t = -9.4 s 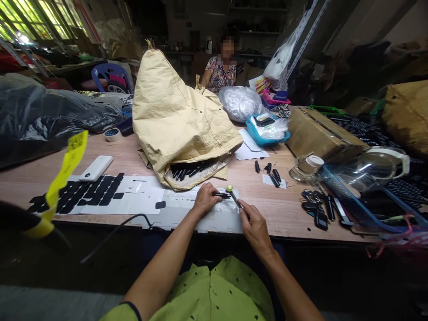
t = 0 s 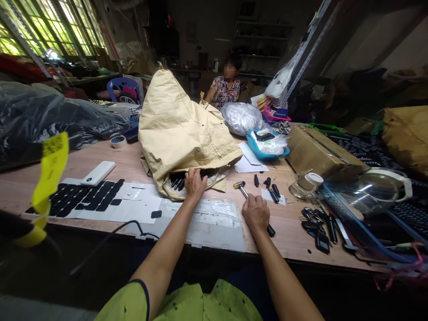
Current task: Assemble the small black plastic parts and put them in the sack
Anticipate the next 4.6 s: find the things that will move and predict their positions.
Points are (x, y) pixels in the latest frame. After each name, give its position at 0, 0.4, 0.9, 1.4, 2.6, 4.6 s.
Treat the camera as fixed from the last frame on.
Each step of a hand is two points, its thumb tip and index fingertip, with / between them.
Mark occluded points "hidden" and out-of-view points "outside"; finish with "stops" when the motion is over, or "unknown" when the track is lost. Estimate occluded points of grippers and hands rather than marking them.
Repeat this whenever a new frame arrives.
small mallet with yellow tip: (245, 195) (246, 195) (246, 195) (251, 194) (242, 206) (250, 196)
small black plastic part: hidden hidden (210, 198) (212, 204) (215, 208) hidden
left hand: (204, 176)/(201, 171) (202, 179)/(199, 177) (205, 198)/(208, 197) (211, 207)/(212, 203) (215, 211)/(216, 207) unknown
right hand: (248, 200)/(248, 196) (248, 200)/(247, 197) (248, 200)/(247, 196) (251, 200)/(247, 194) (245, 212)/(240, 202) (252, 199)/(251, 196)

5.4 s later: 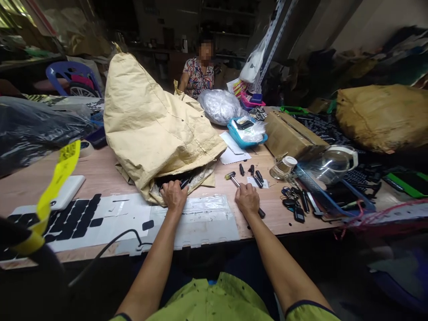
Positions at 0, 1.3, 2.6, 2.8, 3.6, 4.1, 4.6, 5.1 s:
small mallet with yellow tip: (237, 185) (236, 184) (233, 184) (234, 184) (234, 184) (234, 185) (223, 210) (219, 213)
left hand: (184, 187)/(181, 185) (208, 211)/(208, 204) (202, 209)/(202, 205) (202, 209)/(203, 205) (205, 208)/(203, 204) stops
right hand: (239, 189)/(239, 187) (238, 189)/(238, 189) (235, 187)/(235, 187) (236, 187)/(235, 186) (236, 187)/(236, 187) (237, 188)/(235, 187) (227, 213)/(220, 203) (223, 218)/(214, 209)

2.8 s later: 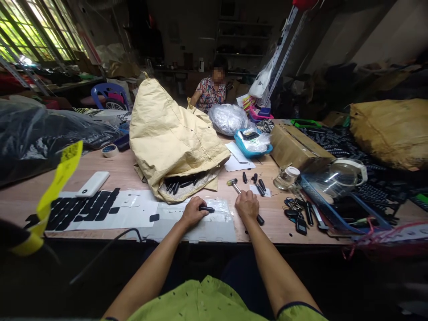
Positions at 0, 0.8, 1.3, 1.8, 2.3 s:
small mallet with yellow tip: (239, 192) (239, 191) (239, 192) (225, 215) (220, 217)
right hand: (240, 195)/(240, 194) (240, 195)/(240, 195) (242, 196)/(240, 195) (228, 217)/(222, 208) (223, 222)/(216, 213)

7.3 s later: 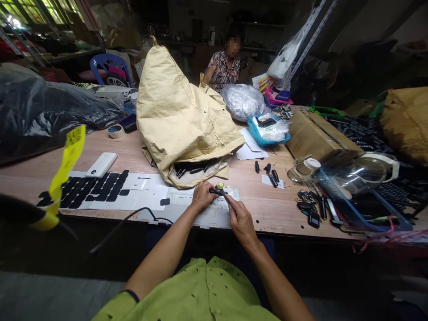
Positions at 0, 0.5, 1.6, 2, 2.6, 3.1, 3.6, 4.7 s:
small mallet with yellow tip: (228, 200) (231, 202) (244, 176) (245, 177) (244, 177) (243, 176) (242, 177) (236, 192)
small black plastic part: hidden hidden hidden hidden hidden (210, 184) (218, 196) (219, 192)
left hand: (217, 195)/(216, 192) (216, 195)/(216, 192) (218, 251)/(217, 252) (216, 262)/(216, 259) (192, 174)/(192, 171) (206, 187)/(207, 185) (215, 197)/(217, 194) (217, 196)/(216, 193)
right hand: (230, 205)/(223, 195) (236, 206)/(229, 196) (245, 179)/(245, 178) (245, 179)/(245, 179) (244, 180)/(244, 179) (244, 179)/(244, 179) (244, 180)/(244, 179) (238, 197)/(233, 187)

